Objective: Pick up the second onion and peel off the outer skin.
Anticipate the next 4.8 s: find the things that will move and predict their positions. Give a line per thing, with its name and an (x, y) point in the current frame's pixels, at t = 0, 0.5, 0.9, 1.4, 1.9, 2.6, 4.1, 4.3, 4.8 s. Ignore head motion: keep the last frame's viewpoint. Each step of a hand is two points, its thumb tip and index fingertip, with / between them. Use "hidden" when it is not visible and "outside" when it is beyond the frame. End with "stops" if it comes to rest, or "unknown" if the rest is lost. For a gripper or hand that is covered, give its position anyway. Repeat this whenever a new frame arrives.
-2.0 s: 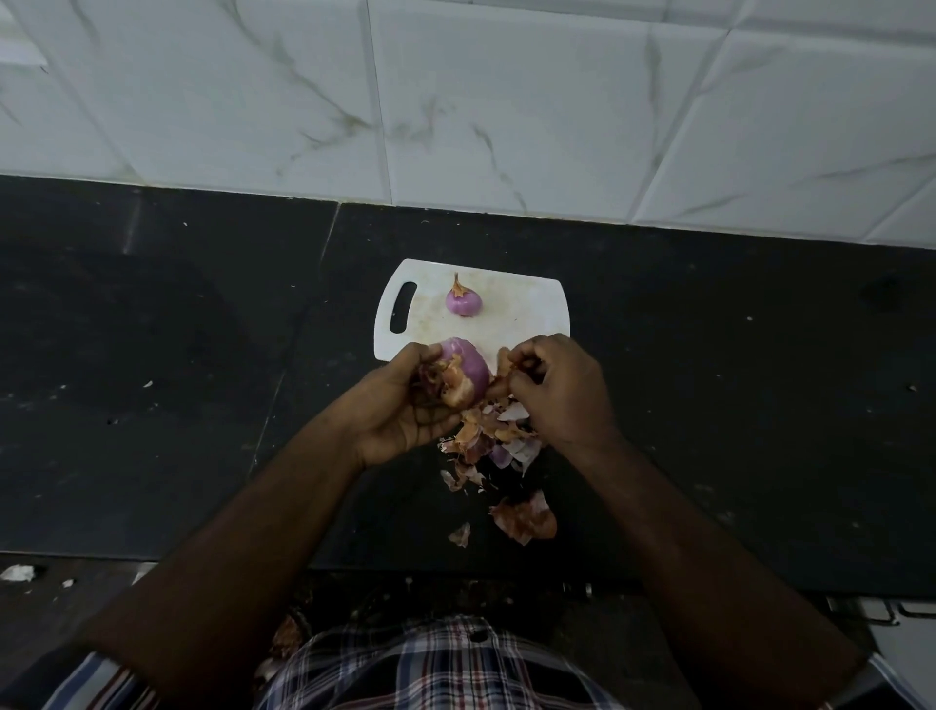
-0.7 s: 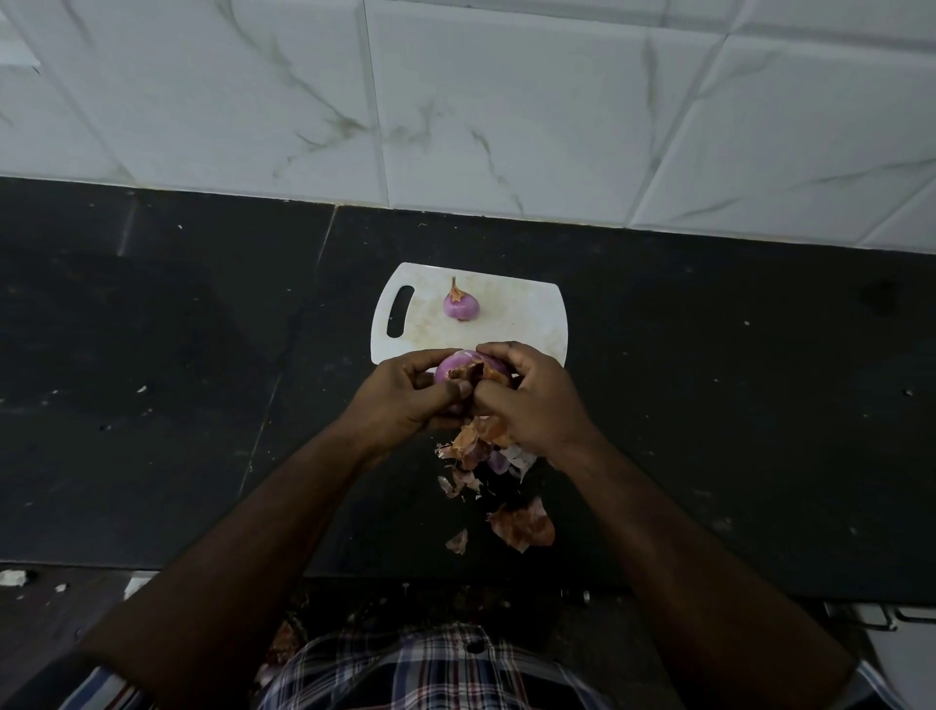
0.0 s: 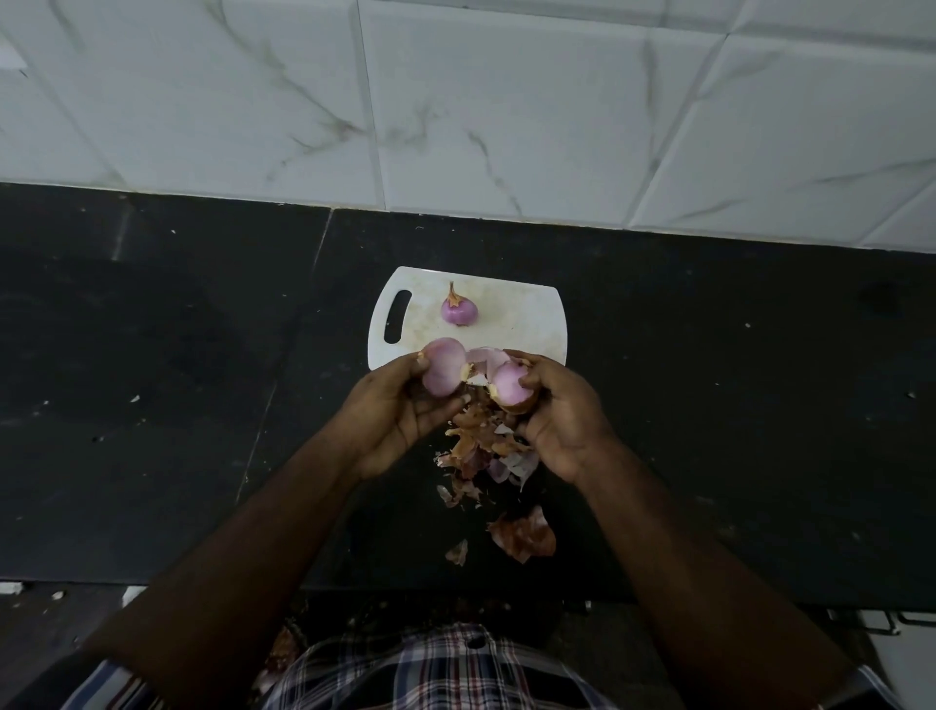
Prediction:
small purple onion bulb: (510, 386) (500, 413) (514, 403) (509, 394) (472, 404) (476, 430) (458, 400) stops
purple onion bulb with ragged skin: (443, 366) (433, 340) (426, 337) (423, 335) (394, 319) stops
left hand: (429, 361)/(451, 359) (421, 334)/(435, 329) (432, 333)/(413, 317) (430, 343)/(412, 306) (479, 417)/(482, 392) (480, 431)/(480, 410) (454, 401)/(461, 380) (457, 400)/(464, 373) (461, 400)/(479, 368)
right hand: (521, 382)/(496, 361) (508, 407)/(482, 385) (522, 392)/(512, 371) (520, 386)/(519, 366) (502, 386)/(495, 390) (511, 389)/(499, 367) (478, 390)/(475, 386) (491, 388)/(484, 385) (526, 391)/(519, 387)

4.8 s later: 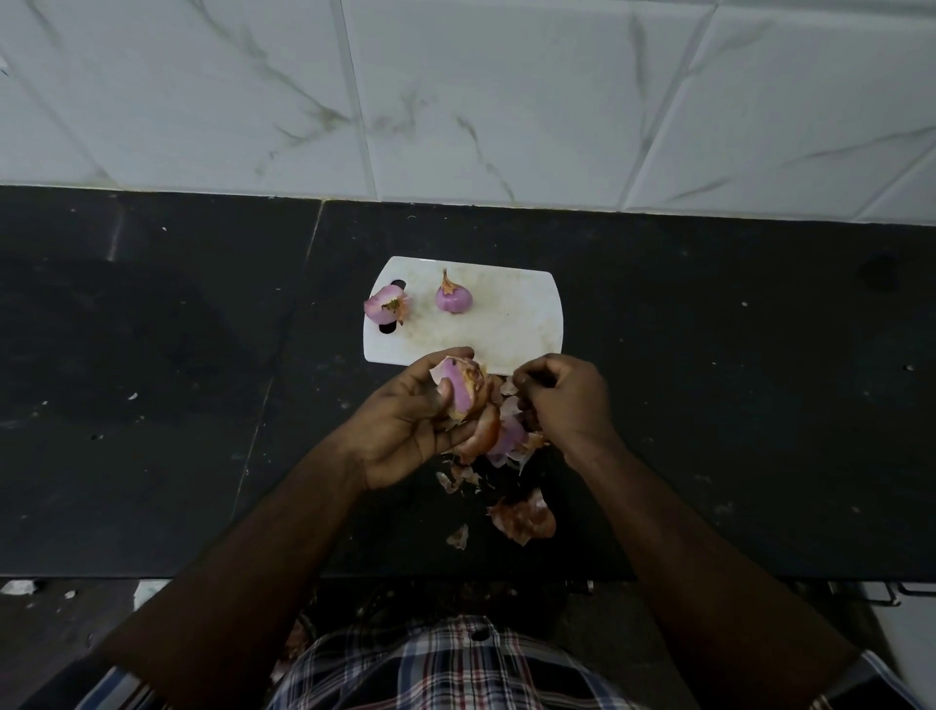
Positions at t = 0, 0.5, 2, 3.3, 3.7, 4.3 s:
left hand: (457, 385)/(474, 353) (448, 387)/(459, 351) (449, 384)/(451, 357) (447, 382)/(468, 372) (454, 380)/(470, 370) (458, 383)/(469, 364)
right hand: (522, 376)/(516, 372) (475, 385)/(477, 365) (507, 386)/(495, 377) (482, 386)/(482, 348) (467, 380)/(460, 363) (474, 380)/(463, 369)

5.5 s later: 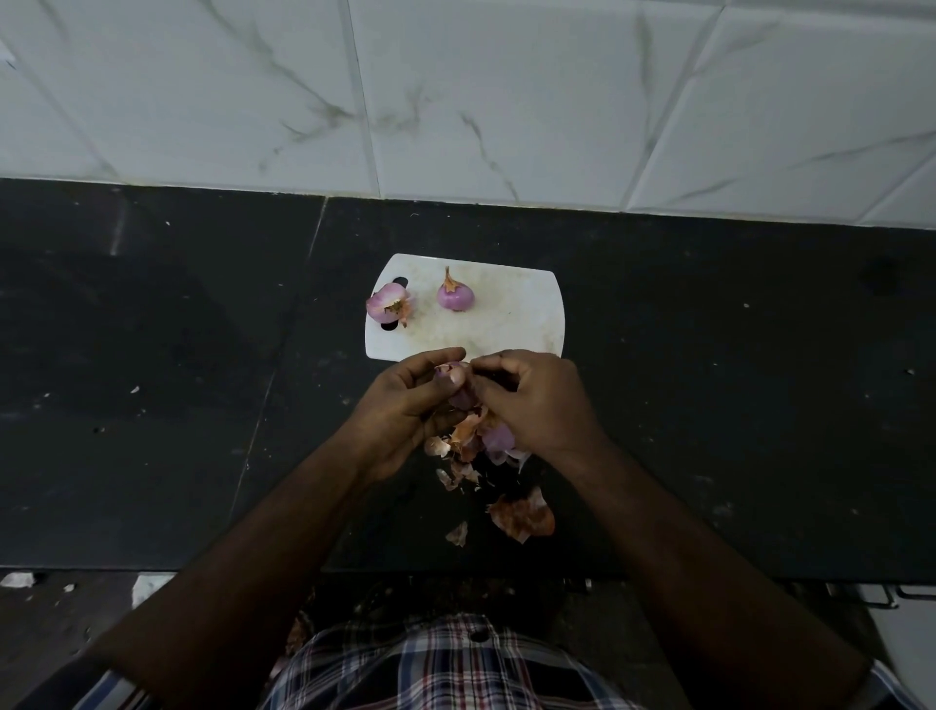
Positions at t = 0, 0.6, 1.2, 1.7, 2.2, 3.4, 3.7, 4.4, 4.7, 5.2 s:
small purple onion bulb: (456, 384) (457, 381) (447, 383) (449, 380) (454, 382) (439, 367) (446, 373) (445, 380) (452, 389) (457, 387)
left hand: (461, 377)/(468, 356) (464, 376)/(473, 360) (439, 383)/(461, 354) (434, 365)/(466, 365) (438, 353)/(476, 381) (438, 362)/(424, 362) (445, 366)/(448, 348) (439, 361)/(460, 375) (452, 357)/(463, 400) (453, 354)/(468, 395)
right hand: (473, 371)/(467, 358) (465, 370)/(468, 335) (516, 371)/(503, 371) (469, 389)/(470, 349) (459, 402)/(471, 350) (467, 389)/(475, 389) (462, 379)/(477, 387) (484, 392)/(479, 351) (471, 378)/(465, 361) (493, 354)/(484, 353)

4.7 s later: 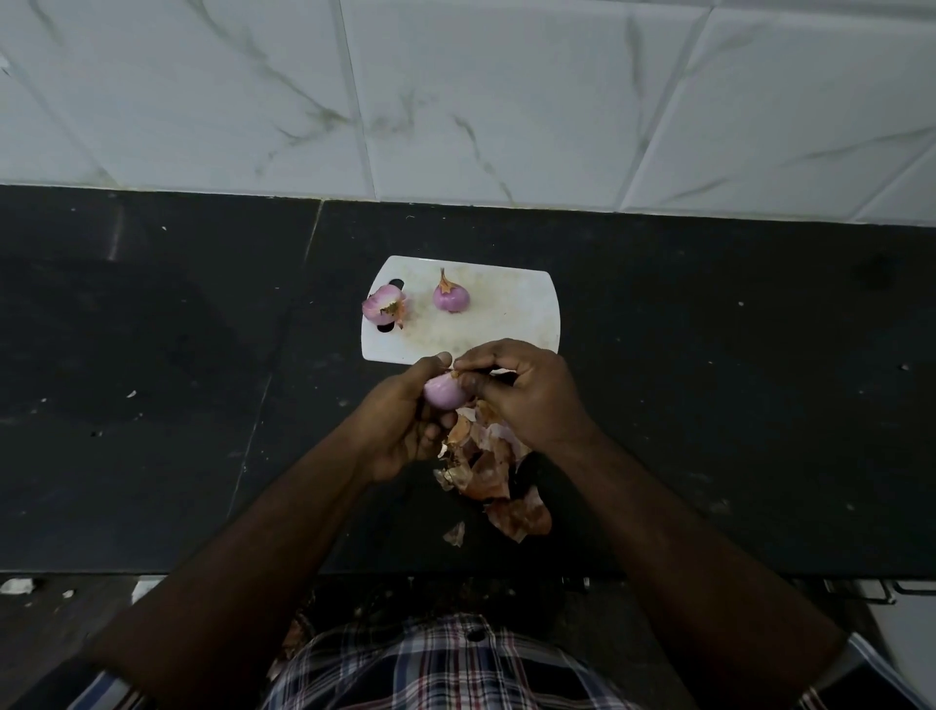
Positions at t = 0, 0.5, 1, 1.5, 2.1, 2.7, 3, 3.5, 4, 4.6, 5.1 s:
small purple onion bulb: (448, 389) (453, 387) (454, 388) (448, 380) (452, 364) (455, 383) stops
left hand: (448, 358)/(459, 401) (449, 355)/(464, 395) (449, 359)/(462, 397) (438, 352)/(456, 388) (455, 353)/(459, 343) (470, 396)/(467, 362) (469, 389)/(476, 361) (459, 393)/(454, 364) (457, 391)/(458, 357) (453, 393)/(461, 373) (454, 386)/(458, 369)
right hand: (466, 378)/(461, 362) (489, 354)/(479, 353) (477, 369)/(474, 364) (490, 375)/(478, 356) (494, 357)/(492, 332) (474, 370)/(471, 360) (488, 372)/(478, 369) (497, 398)/(486, 380) (485, 376)/(477, 369) (488, 376)/(477, 360) (483, 384)/(477, 363)

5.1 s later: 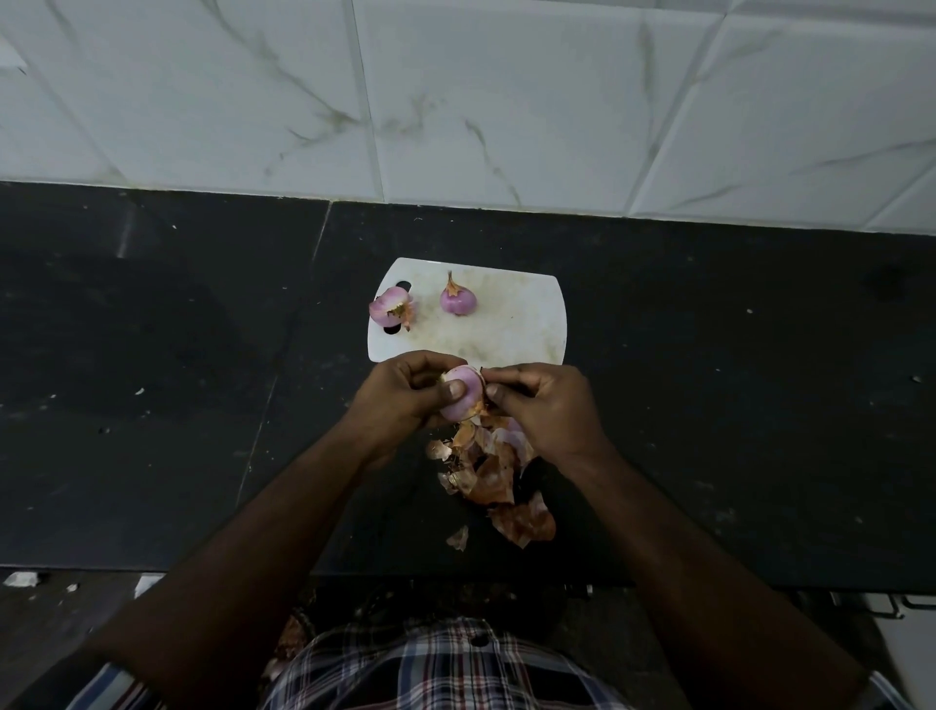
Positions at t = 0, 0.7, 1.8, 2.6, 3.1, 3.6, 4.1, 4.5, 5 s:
small purple onion bulb: (462, 392) (453, 395) (442, 396) (457, 392) (450, 383) (423, 367) (466, 379) (486, 363) (445, 352)
left hand: (460, 390)/(464, 372) (446, 387)/(464, 368) (433, 385)/(469, 378) (460, 364)/(484, 381) (455, 366)/(475, 362) (427, 366)/(423, 351) (447, 360)/(459, 364) (470, 347)/(485, 356) (425, 334)/(432, 346)
right hand: (489, 388)/(483, 367) (479, 370)/(480, 358) (510, 391)/(499, 380) (456, 414)/(473, 389) (478, 391)/(483, 362) (476, 415)/(472, 408) (444, 389)/(458, 367) (469, 369)/(472, 346) (496, 391)/(482, 382)

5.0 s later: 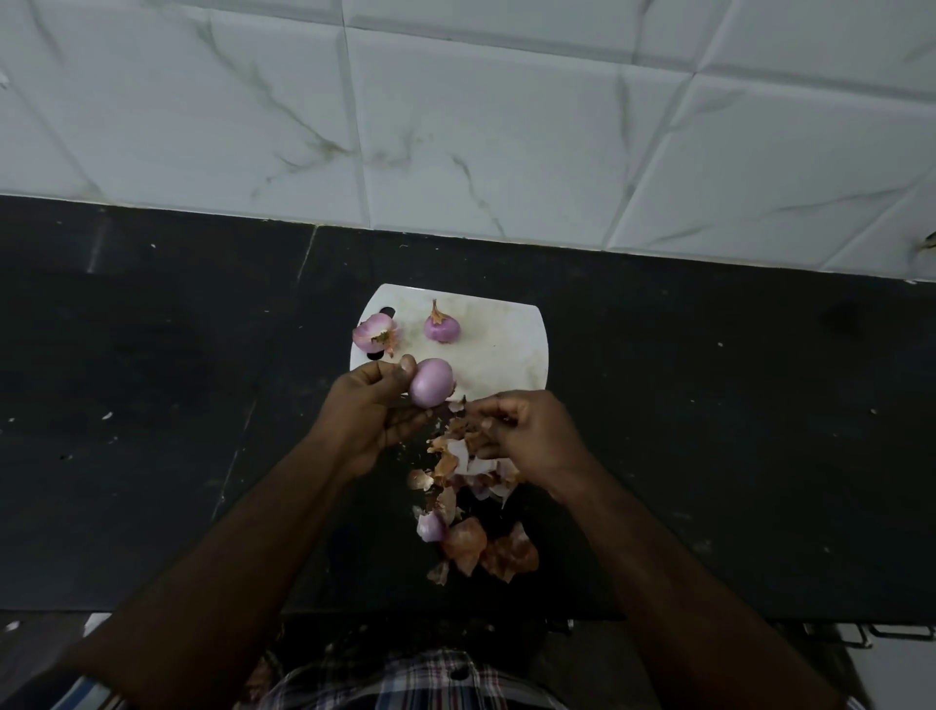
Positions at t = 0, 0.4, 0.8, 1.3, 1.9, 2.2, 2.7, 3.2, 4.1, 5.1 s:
small purple onion bulb: (431, 382) (451, 391) (520, 365) (498, 343) stops
purple onion bulb with ragged skin: (374, 334) (374, 334) (374, 334) (374, 334) (386, 330) (397, 379) (392, 418) (434, 451) (420, 419) (417, 420)
left hand: (412, 363)/(419, 376) (435, 367)/(432, 389) (432, 379)/(419, 427) (426, 360)/(418, 380) (401, 342)/(376, 310) (417, 411)/(406, 352) (428, 444)/(397, 389) (449, 460)/(442, 429) (426, 422)/(425, 398) (422, 416)/(417, 401)
right hand: (481, 422)/(468, 412) (428, 412)/(455, 351) (500, 379)/(517, 345) (486, 351)/(496, 323) (486, 375)/(490, 354) (441, 373)/(441, 354) (423, 441)/(426, 429) (499, 492)/(493, 462) (465, 423)/(459, 425) (441, 422)/(442, 408)

